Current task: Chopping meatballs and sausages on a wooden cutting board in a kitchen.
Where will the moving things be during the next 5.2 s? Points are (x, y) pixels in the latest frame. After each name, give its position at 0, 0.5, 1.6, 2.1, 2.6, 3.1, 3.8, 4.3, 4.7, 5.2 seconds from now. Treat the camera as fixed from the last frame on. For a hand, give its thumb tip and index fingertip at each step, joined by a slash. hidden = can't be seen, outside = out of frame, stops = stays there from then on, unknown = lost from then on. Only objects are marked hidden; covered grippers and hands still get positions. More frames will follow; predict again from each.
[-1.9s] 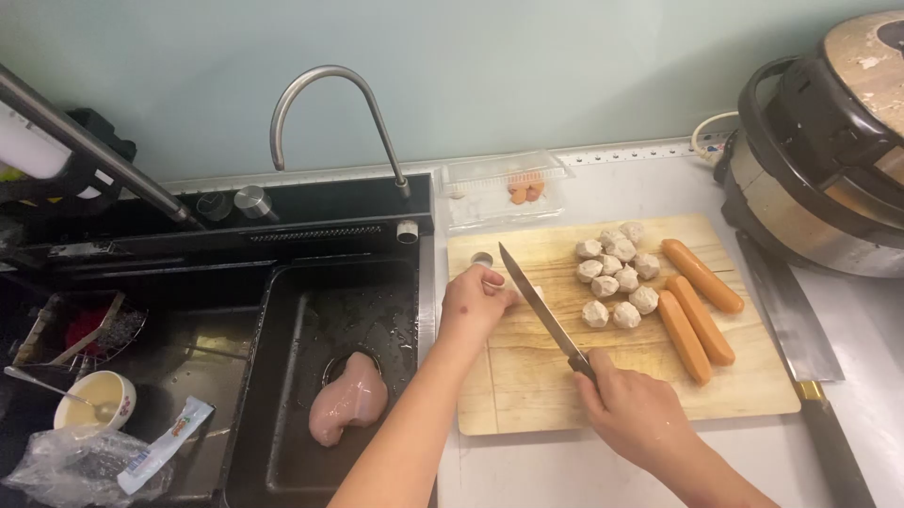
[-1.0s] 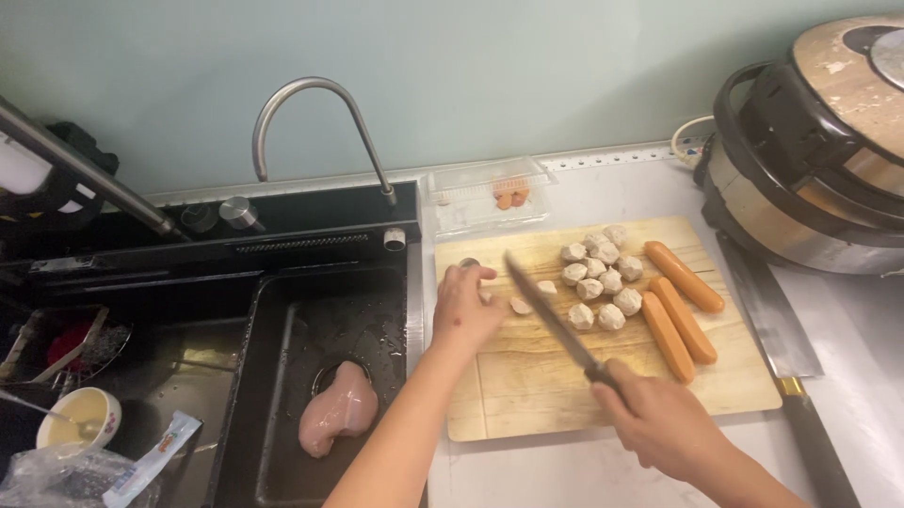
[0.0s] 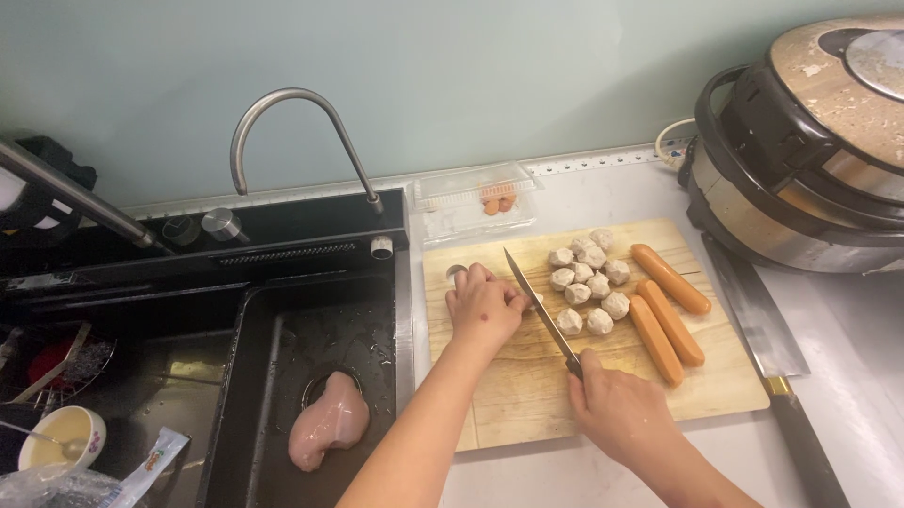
black-handled kitchen knife: (562, 343) (587, 365) (586, 308) (617, 297) (565, 332) (546, 347) (564, 361) (540, 357) (526, 345) (586, 334)
pale meatball: (527, 301) (516, 302) (443, 218) stops
pale meatball: (569, 322) (569, 322) (569, 322) (538, 313) (508, 304) (506, 306) (496, 307) (491, 312) (499, 306) (537, 317)
left hand: (527, 302)/(515, 306) (512, 296)/(503, 299) (446, 227)/(449, 209) (568, 315)/(558, 292) (509, 306)/(497, 298) (507, 305)/(504, 304) (485, 306)/(486, 300) (496, 311)/(485, 306) (496, 314)/(484, 306) (513, 301)/(513, 293)
right hand: (573, 378)/(594, 382) (603, 398)/(613, 413) (600, 333)/(589, 351) (624, 314)/(607, 336) (568, 364)/(572, 378) (559, 383)/(581, 385) (580, 396)/(601, 394) (550, 388)/(571, 390) (534, 370)/(553, 376) (590, 362)/(606, 389)

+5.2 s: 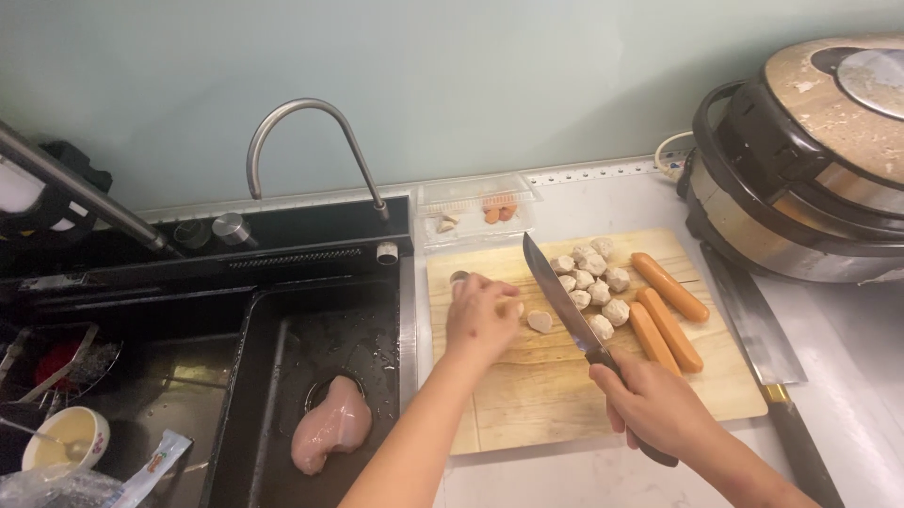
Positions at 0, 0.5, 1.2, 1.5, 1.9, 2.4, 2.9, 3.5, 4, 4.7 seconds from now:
black-handled kitchen knife: (586, 339) (581, 354) (566, 356) (597, 353) (588, 349) (590, 372) (599, 315) (597, 310) (602, 300) (637, 287)
pale meatball: (538, 322) (534, 312) (533, 318) (534, 308) (535, 314) (531, 303) (490, 254) (450, 207) (444, 230) hidden
left hand: (515, 305)/(515, 298) (530, 313)/(521, 320) (533, 315)/(524, 319) (519, 308)/(509, 297) (541, 333)/(523, 312) (519, 312)/(509, 302) (536, 326)/(545, 324) (456, 218)/(446, 206) (528, 319)/(537, 313) (571, 294)/(581, 272)
right hand: (590, 366)/(605, 393) (590, 382)/(608, 397) (576, 389)/(596, 391) (606, 379)/(617, 389) (599, 376)/(614, 398) (611, 405)/(624, 398) (601, 341)/(619, 367) (606, 342)/(613, 353) (605, 331)/(610, 343) (636, 312)/(636, 330)

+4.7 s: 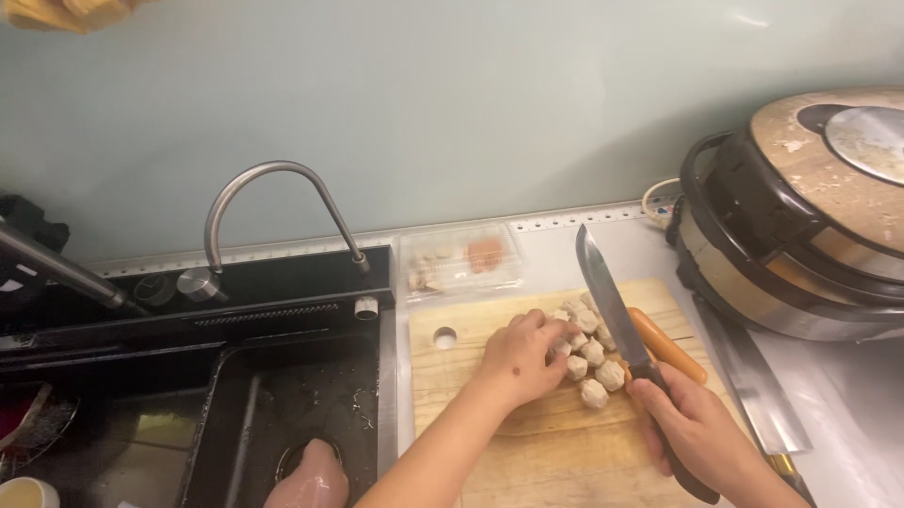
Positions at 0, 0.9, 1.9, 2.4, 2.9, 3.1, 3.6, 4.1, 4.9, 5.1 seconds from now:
black-handled kitchen knife: (633, 350) (543, 425) (541, 432) (528, 427) (574, 429) (580, 416) (577, 418) (560, 428) (595, 431) (607, 407)
pale meatball: (564, 346) (501, 378) (489, 382) (496, 378) (511, 374) (511, 374) (520, 382) (517, 385) (530, 381) (539, 382)
left hand: (563, 354)/(573, 330) (501, 373)/(491, 375) (485, 373)/(481, 367) (492, 377)/(479, 379) (488, 374)/(475, 354) (506, 367)/(492, 370) (520, 382)/(504, 389) (520, 381)/(509, 389) (507, 373)/(490, 356) (555, 394)/(528, 370)
right hand: (633, 379)/(633, 397) (558, 468)/(577, 466) (556, 470)/(578, 477) (540, 458)/(561, 458) (591, 472)/(605, 492) (591, 456)/(610, 480) (587, 454)/(604, 480) (573, 467)/(595, 470) (617, 474)/(625, 487) (616, 442)/(635, 471)

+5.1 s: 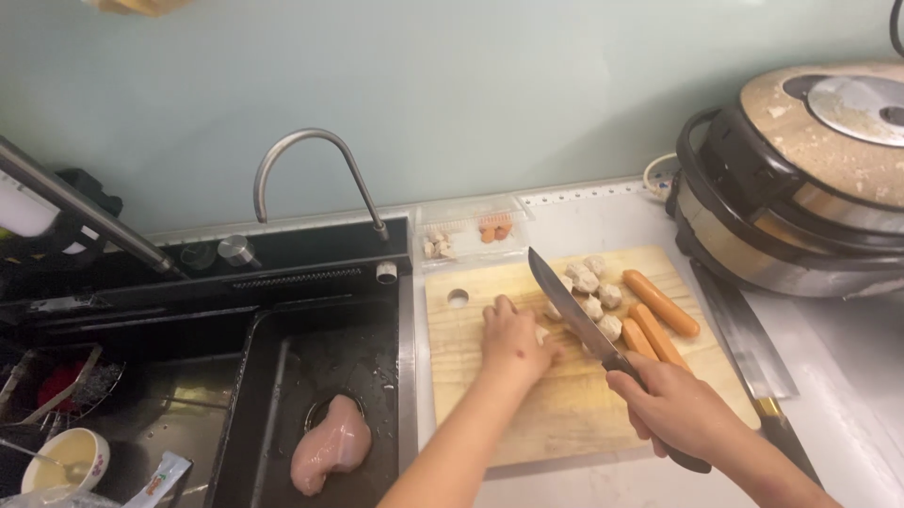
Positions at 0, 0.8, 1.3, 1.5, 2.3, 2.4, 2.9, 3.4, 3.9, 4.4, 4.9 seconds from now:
black-handled kitchen knife: (603, 347) (580, 338) (627, 312) (622, 325) (557, 357) (554, 362) (540, 364) (565, 368) (532, 373) (526, 370) (565, 361)
pale meatball: (542, 334) (448, 224) (467, 237) stops
pale meatball: (552, 309) (558, 308) (562, 307) (559, 311) (512, 331) (510, 329) (514, 325) (489, 323) (497, 332) (518, 324) (518, 324)
left hand: (557, 343)/(532, 324) (450, 232)/(444, 223) (567, 323)/(561, 300) (556, 317)/(554, 304) (513, 332)/(503, 310) (512, 328)/(502, 321) (512, 327)/(504, 326) (498, 320)/(495, 314) (491, 333)/(483, 333) (489, 335)/(477, 335) (507, 312)/(497, 319)
right hand: (611, 375)/(628, 402) (588, 365)/(594, 374) (627, 339)/(634, 356) (618, 350)/(623, 368) (567, 389)/(582, 383) (565, 395)/(585, 395) (551, 396)/(570, 396) (576, 400)/(595, 420) (546, 405)/(565, 407) (536, 397)/(556, 401) (577, 391)/(597, 406)

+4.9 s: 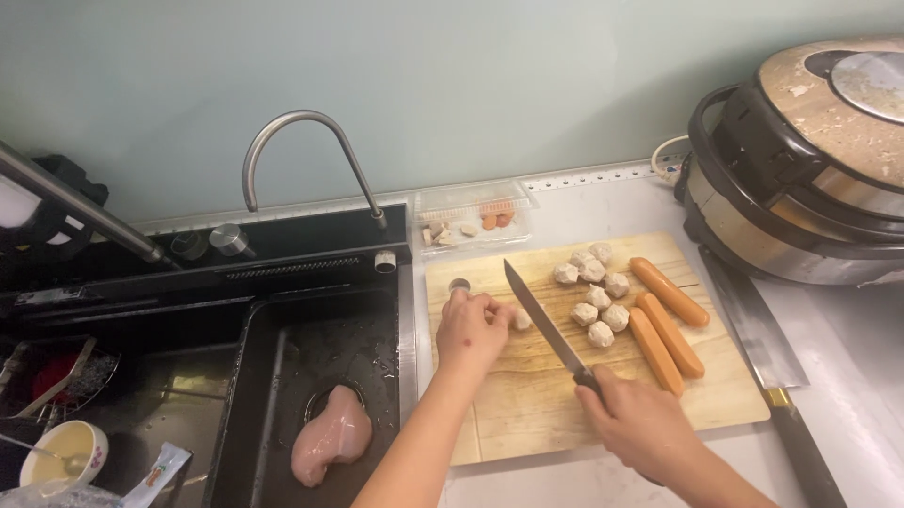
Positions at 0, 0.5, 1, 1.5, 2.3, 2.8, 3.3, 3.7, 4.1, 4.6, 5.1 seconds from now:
black-handled kitchen knife: (569, 357) (555, 364) (575, 382) (604, 333) (621, 309) (626, 314) (561, 354) (550, 352) (564, 373) (545, 364) (544, 369)
pale meatball: (520, 319) (514, 325) (527, 319) (498, 279) (455, 219) (455, 219) hidden hidden hidden hidden hidden
pale meatball: (565, 274) (565, 274) (565, 274) (565, 274) (565, 274) (534, 284) (511, 313) (512, 311) (523, 321) (551, 325) (551, 325)
left hand: (509, 306)/(498, 314) (519, 322)/(503, 325) (518, 322)/(502, 325) (546, 322)/(546, 316) (500, 245)/(507, 226) (541, 293)/(535, 271) (519, 314)/(505, 309) (518, 313)/(505, 314) (510, 316)/(496, 311) (501, 319)/(496, 319) (497, 318)/(493, 322)
right hand: (581, 389)/(602, 404) (565, 397)/(588, 402) (591, 417)/(605, 408) (606, 361)/(626, 391) (622, 337)/(628, 351) (625, 344)/(630, 363) (573, 388)/(594, 391) (560, 385)/(581, 385) (576, 406)/(589, 389) (558, 393)/(580, 397) (556, 398)/(572, 393)

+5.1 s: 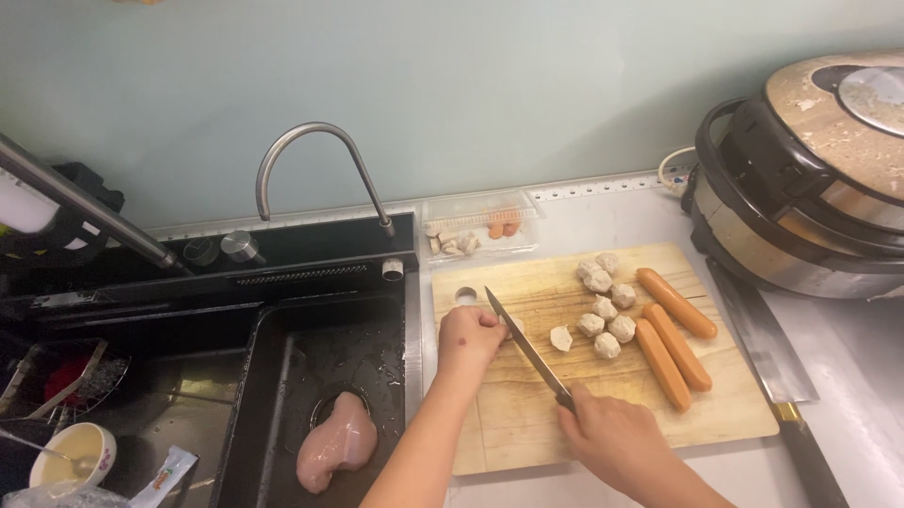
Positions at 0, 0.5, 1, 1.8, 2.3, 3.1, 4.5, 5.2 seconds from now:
black-handled kitchen knife: (551, 380) (596, 373) (583, 372) (637, 335) (619, 323) (615, 316) (631, 307) (567, 362)
pale meatball: (561, 337) (563, 341) (559, 338) (571, 329) (578, 322) (567, 343) hidden hidden
pale meatball: (590, 325) (590, 325) (590, 325) (590, 325) (590, 325) hidden (568, 344) (525, 327)
left hand: (505, 328)/(501, 332) (557, 338)/(545, 336) (559, 342)/(544, 342) (590, 356)/(585, 295) (576, 333)/(577, 315) (558, 351)/(568, 336) (577, 357)/(564, 338) (528, 319)/(523, 321)
right hand: (563, 409)/(579, 405) (608, 409)/(631, 415) (593, 404)/(616, 410) (638, 361)/(654, 390) (625, 350)/(641, 381) (615, 345)/(622, 356) (632, 337)/(636, 357) (578, 396)/(596, 392)

